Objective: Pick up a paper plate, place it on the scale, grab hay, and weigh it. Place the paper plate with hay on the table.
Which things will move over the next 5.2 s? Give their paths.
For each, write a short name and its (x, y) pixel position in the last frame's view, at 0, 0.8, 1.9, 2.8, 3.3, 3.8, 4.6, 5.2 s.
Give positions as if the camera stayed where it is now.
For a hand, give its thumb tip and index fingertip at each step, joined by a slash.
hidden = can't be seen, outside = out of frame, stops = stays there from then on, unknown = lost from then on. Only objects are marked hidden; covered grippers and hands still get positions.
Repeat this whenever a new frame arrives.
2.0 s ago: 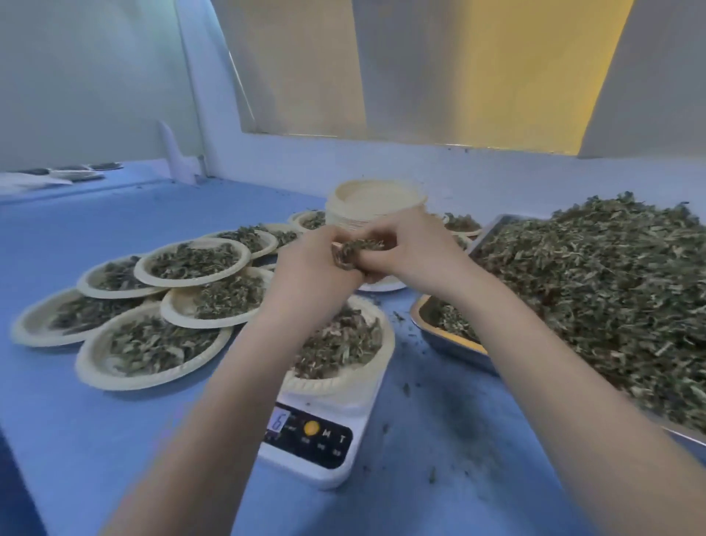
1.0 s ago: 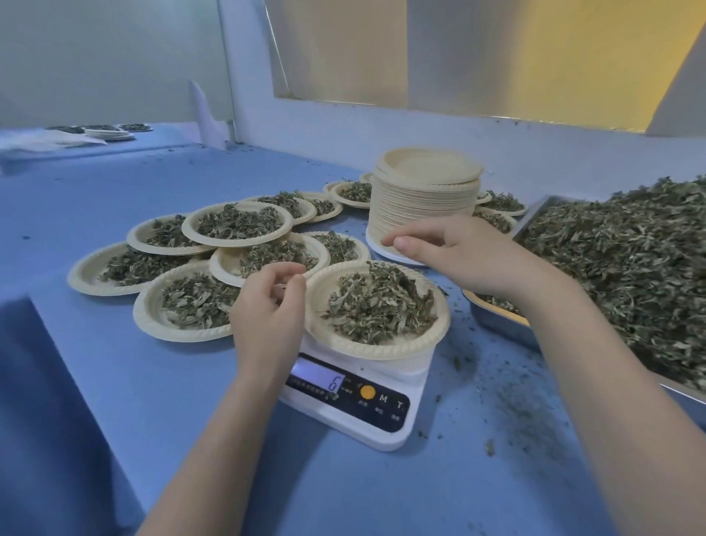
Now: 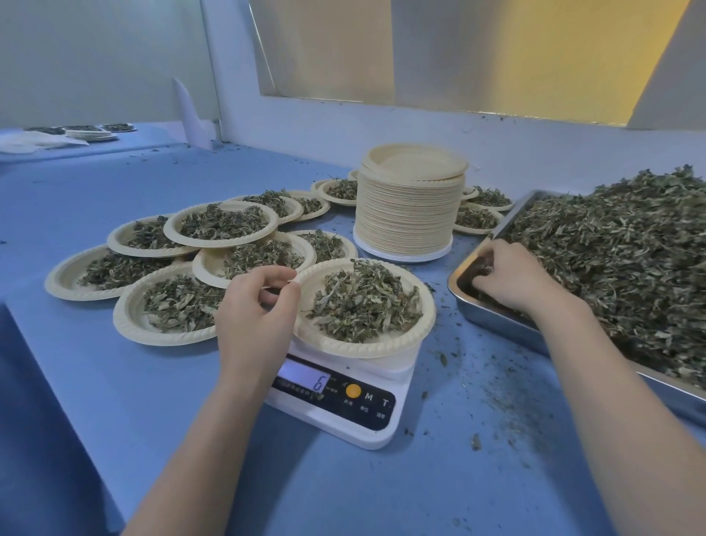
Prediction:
beige paper plate: (361, 307) (361, 307) (359, 306) (213, 223) (110, 167) (97, 228) stops
left hand: (292, 282)/(299, 273) (286, 280)/(294, 270) (297, 290)/(297, 293) (113, 214)/(121, 243) (29, 165)/(47, 176) (46, 236)/(58, 243) (100, 180)/(84, 171) (377, 127)/(368, 122)
right hand: (472, 280)/(477, 264) (469, 272)/(480, 282) (399, 259)/(402, 262) (279, 189)/(293, 211) (175, 164)/(169, 157) (137, 207)/(133, 212) (133, 158)/(136, 165) (394, 125)/(375, 127)

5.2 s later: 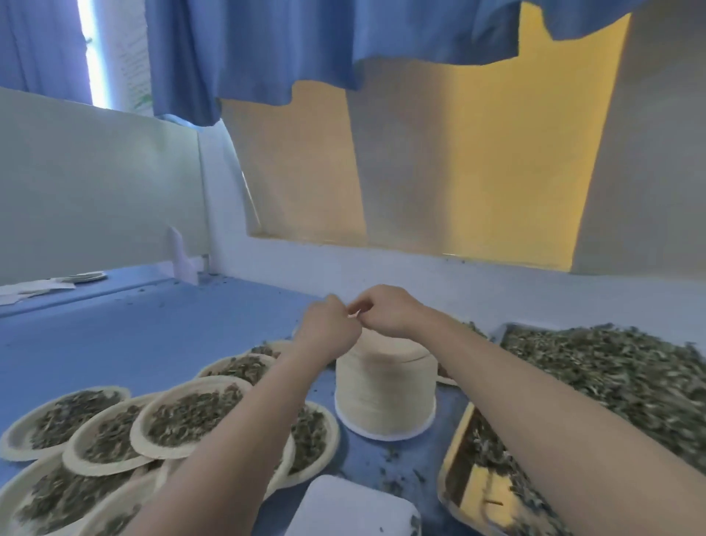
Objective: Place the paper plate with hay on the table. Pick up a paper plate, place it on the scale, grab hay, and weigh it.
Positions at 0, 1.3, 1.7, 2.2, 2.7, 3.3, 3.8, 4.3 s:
beige paper plate: (386, 340) (366, 399) (343, 512) (345, 511) outside outside stops
handful of dried green hay: hidden hidden hidden hidden hidden hidden (542, 468) (521, 453)
left hand: (349, 320)/(341, 310) (303, 411)/(301, 408) (288, 531)/(279, 492) (241, 533)/outside outside (451, 505)/(435, 456) (532, 511)/(499, 445) (513, 494)/(498, 418)
right hand: (365, 317)/(347, 314) (425, 396)/(423, 382) (396, 512)/(398, 510) (385, 497)/(390, 471) outside/(360, 488) outside/(400, 478) (570, 520)/(541, 428) (549, 500)/(512, 426)

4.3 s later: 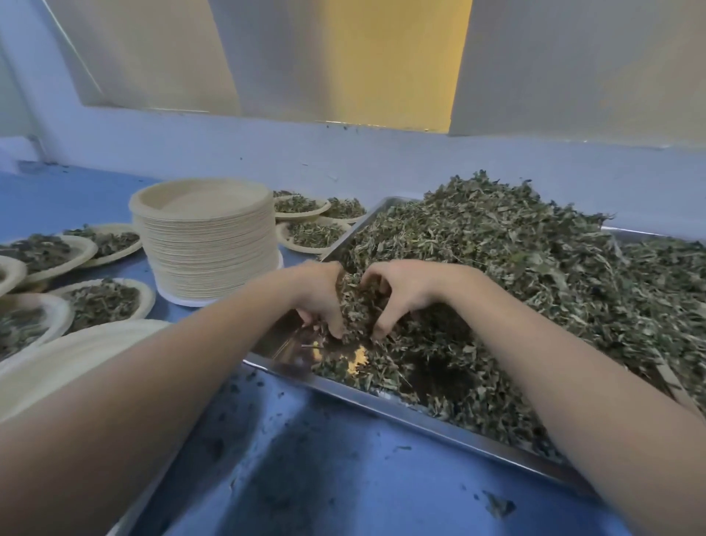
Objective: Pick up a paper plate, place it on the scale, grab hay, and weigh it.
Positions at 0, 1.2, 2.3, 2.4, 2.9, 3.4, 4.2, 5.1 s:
beige paper plate: (66, 359) (66, 359) (66, 359) (66, 359) (69, 409) (72, 395) outside outside
handful of dried green hay: (355, 301) (69, 324) (52, 404) (52, 404) (50, 405) (53, 388) outside outside
left hand: (340, 337)/(344, 274) (66, 371)/(97, 327) outside outside outside outside outside outside
right hand: (371, 337)/(356, 279) (84, 356)/(85, 329) (72, 349)/(79, 347) (74, 351)/(83, 347) (48, 505)/(151, 312) (90, 503)/(137, 313) outside outside/(13, 236)

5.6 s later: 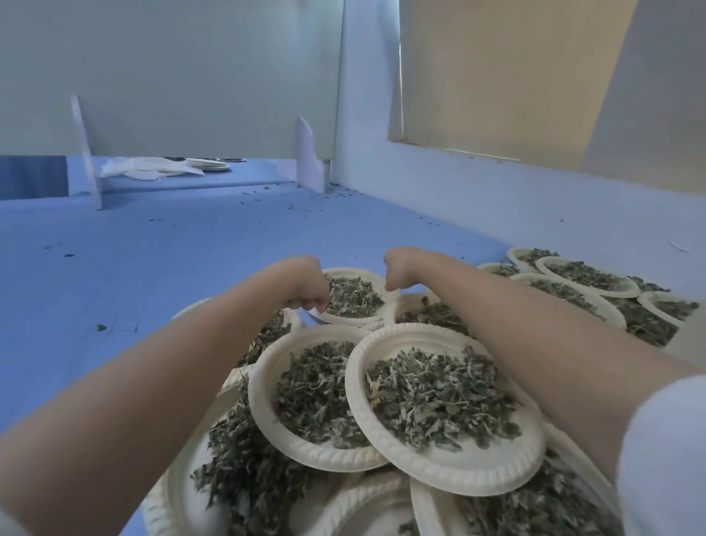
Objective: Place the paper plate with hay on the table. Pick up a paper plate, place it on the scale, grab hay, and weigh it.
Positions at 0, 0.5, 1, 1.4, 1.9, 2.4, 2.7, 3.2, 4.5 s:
left hand: (315, 307)/(311, 306) (451, 279)/(438, 287) outside (704, 325)/outside outside outside outside outside outside
right hand: (387, 282)/(396, 286) (469, 269)/(473, 247) outside outside outside outside outside outside outside

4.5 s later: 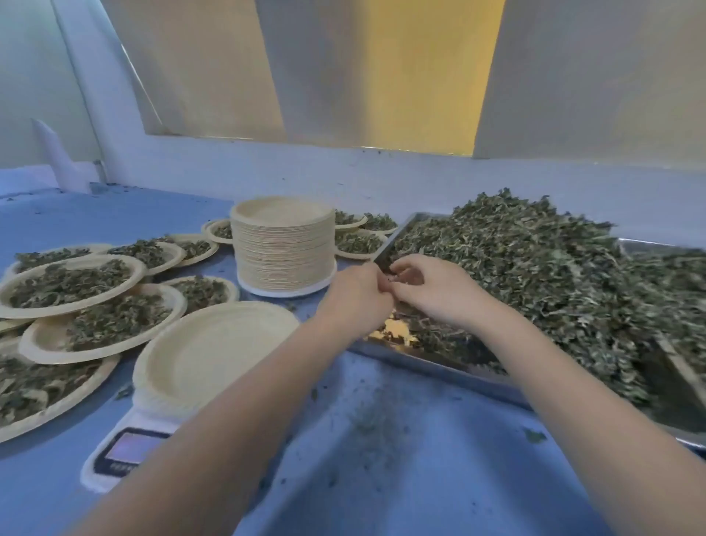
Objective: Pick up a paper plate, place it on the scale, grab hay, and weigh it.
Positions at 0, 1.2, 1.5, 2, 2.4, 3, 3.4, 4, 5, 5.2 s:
handful of dried green hay: hidden (405, 277) (423, 260) (389, 228) (224, 295) (224, 351) stops
left hand: (380, 289)/(384, 287) (409, 315)/(393, 258) (424, 285)/(406, 231) (393, 274)/(382, 225) (204, 326)/(218, 275) (150, 318)/(176, 298) (140, 312)/(164, 294) (154, 316)/(176, 297) (200, 288)/(214, 260) (185, 288)/(200, 263)
right hand: (381, 281)/(385, 267) (396, 303)/(395, 270) (420, 261)/(411, 240) (375, 232)/(373, 205) (211, 290)/(199, 279) (190, 295)/(195, 288) (214, 295)/(209, 290) (198, 283)/(206, 280) (207, 327)/(219, 314) (207, 296)/(206, 291)

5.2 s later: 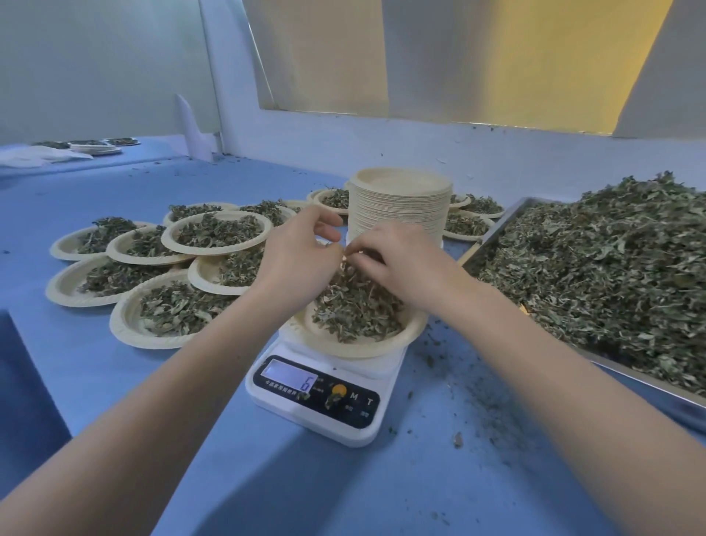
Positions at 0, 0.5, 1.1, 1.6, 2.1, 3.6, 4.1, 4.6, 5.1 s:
left hand: (331, 241)/(345, 219) (326, 248)/(347, 234) (361, 247)/(367, 243) (343, 251)/(352, 250) (319, 268)/(328, 259) (293, 278)/(312, 267) stops
right hand: (347, 251)/(341, 248) (346, 229)/(337, 226) (366, 229)/(359, 231) (357, 243)/(351, 233) (341, 260)/(338, 252) (369, 227)/(378, 238) (360, 227)/(365, 250) (362, 226)/(365, 256) (361, 230)/(362, 258)

